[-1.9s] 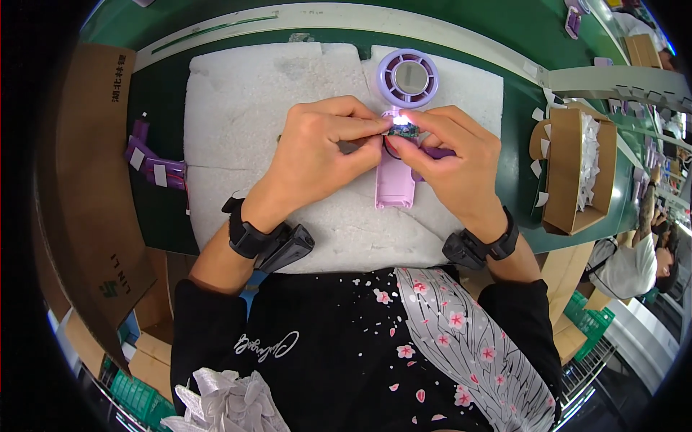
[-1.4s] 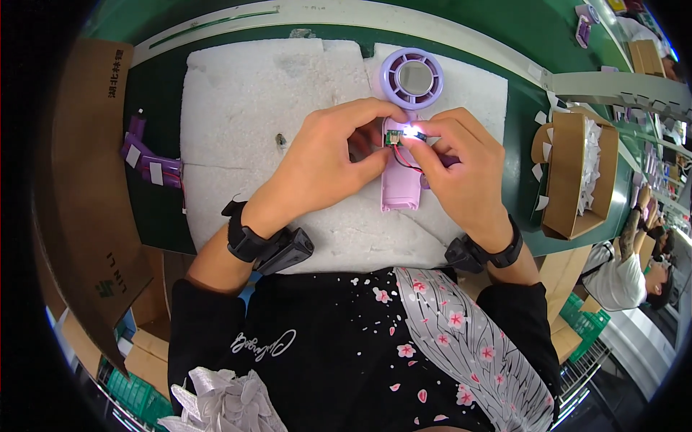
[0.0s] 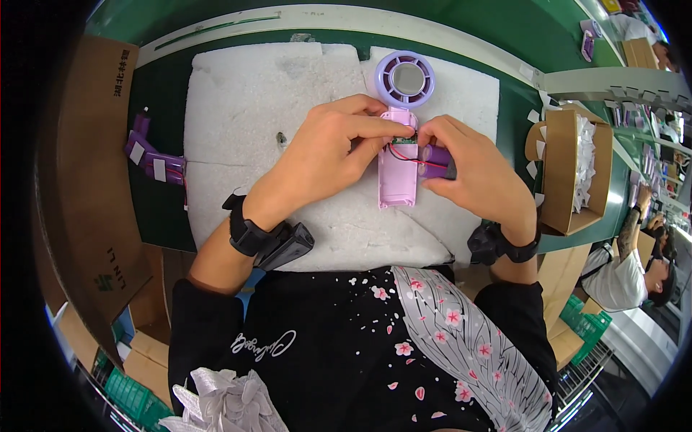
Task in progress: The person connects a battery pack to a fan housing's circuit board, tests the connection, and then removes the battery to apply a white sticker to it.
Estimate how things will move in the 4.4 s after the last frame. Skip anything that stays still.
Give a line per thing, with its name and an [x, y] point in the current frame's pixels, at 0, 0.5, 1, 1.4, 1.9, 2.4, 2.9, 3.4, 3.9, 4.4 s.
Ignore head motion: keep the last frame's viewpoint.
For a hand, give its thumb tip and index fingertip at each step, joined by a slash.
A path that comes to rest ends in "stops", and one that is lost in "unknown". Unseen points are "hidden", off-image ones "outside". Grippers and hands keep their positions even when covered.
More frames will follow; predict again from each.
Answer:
lilac handheld fan housing with circuit board: [400, 127] [376, 110] [378, 112] [378, 110] [377, 114] [378, 115] [386, 114] [407, 120] [430, 95] outside
purple battery pack: [435, 162] [428, 164] [440, 143] [409, 182] [382, 168] [379, 164] [382, 157] [403, 166] [424, 138] outside
purple battery pack: [140, 152] [140, 152] [140, 152] [140, 152] [140, 152] [140, 152] [140, 152] [140, 152] [140, 152] [157, 161]
left hand: [378, 140]/[407, 128] [352, 131]/[379, 103] [357, 135]/[381, 106] [365, 132]/[383, 104] [361, 132]/[383, 108] [360, 135]/[383, 109] [364, 158]/[386, 108] [388, 165]/[407, 119] [406, 147]/[421, 99] [192, 167]/[189, 139]
right hand: [424, 178]/[429, 142] [429, 205]/[402, 133] [479, 173]/[407, 106] [419, 220]/[392, 123] [388, 195]/[378, 144] [385, 194]/[385, 160] [379, 189]/[394, 162] [397, 154]/[405, 136] [417, 166]/[421, 117] [412, 117]/[410, 99]

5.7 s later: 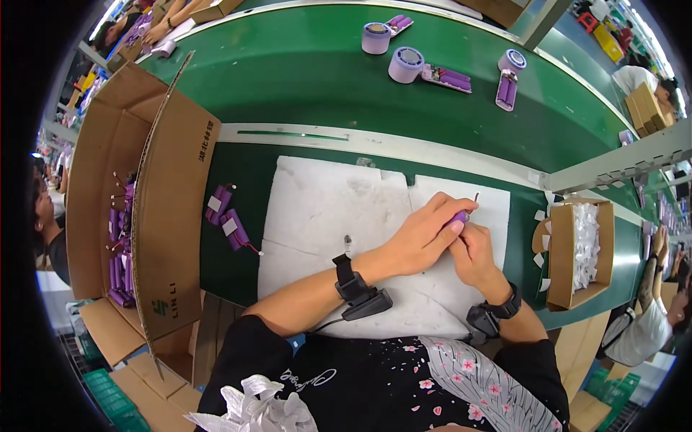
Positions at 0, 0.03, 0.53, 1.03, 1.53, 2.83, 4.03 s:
purple battery pack: [458, 220] [459, 221] [453, 213] [451, 206] [448, 214] [429, 202] [432, 205]
left hand: [460, 223]/[472, 204] [460, 224]/[472, 206] [450, 222]/[462, 207] [434, 209]/[447, 196] [434, 218]/[445, 201] [409, 180]/[425, 173] [412, 182]/[428, 177]
right hand: [446, 233]/[448, 233] [446, 234]/[447, 234] [441, 232]/[438, 232] [428, 226]/[426, 224] [422, 230]/[424, 233] [479, 186]/[482, 179] [519, 183]/[533, 174]

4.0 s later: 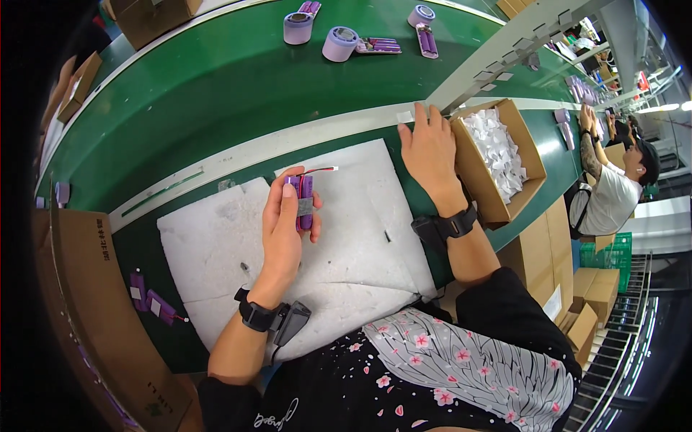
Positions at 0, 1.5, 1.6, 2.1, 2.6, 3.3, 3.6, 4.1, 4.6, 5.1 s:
purple battery pack: [302, 202] [298, 205] [301, 205] [303, 205] [304, 206] [305, 205] [307, 208] [311, 207] [351, 206] [340, 202]
white sticker backing scraps: hidden [395, 140] [402, 149] [405, 151] [400, 155] [404, 166] [421, 152] hidden hidden hidden
left hand: [287, 184]/[304, 169] [286, 185]/[303, 172] [287, 185]/[304, 172] [290, 185]/[308, 174] [292, 185]/[309, 174] [294, 185]/[311, 173] [294, 188]/[312, 177] [290, 182]/[312, 174] [331, 185]/[350, 184] [351, 211]/[341, 180]
right hand: [405, 126]/[417, 111] [404, 133]/[401, 123] [410, 131]/[407, 122] [407, 156]/[401, 137] [402, 161]/[399, 145] [403, 166]/[407, 159] [425, 152]/[429, 146] [376, 180]/[377, 162] [370, 203]/[367, 185] [358, 189]/[364, 191]

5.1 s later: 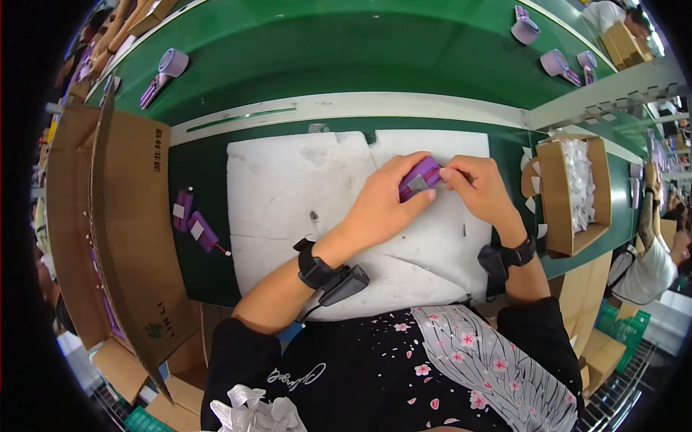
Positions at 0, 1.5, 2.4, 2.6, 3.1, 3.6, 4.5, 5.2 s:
purple battery pack: [419, 179] [419, 167] [418, 159] [417, 160] [417, 162] [418, 160] [422, 161] [416, 161]
left hand: [429, 191]/[427, 157] [401, 176]/[421, 153] [400, 170]/[416, 143] [397, 169]/[415, 144] [394, 167]/[414, 144] [390, 157]/[414, 142] [402, 166]/[421, 149] [397, 164]/[416, 146]

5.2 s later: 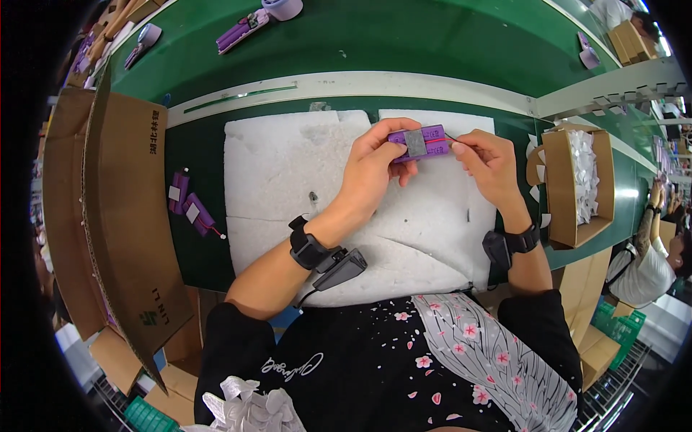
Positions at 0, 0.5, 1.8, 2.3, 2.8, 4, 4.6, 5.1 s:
purple battery pack: [417, 144] [418, 143] [423, 149] [422, 147] [420, 146] [423, 151] [419, 159] [417, 160]
left hand: [398, 146]/[419, 129] [399, 147]/[418, 131] [435, 166]/[430, 135] [436, 160]/[433, 129] [429, 156]/[427, 131] [435, 150]/[434, 136] [406, 122]/[430, 139] [406, 122]/[427, 138]

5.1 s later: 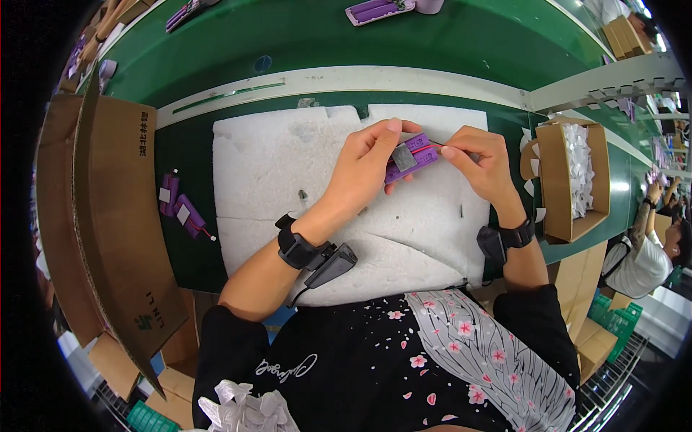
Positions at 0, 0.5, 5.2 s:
left hand: [397, 119]/[419, 134] [394, 121]/[417, 137] [436, 185]/[430, 126]

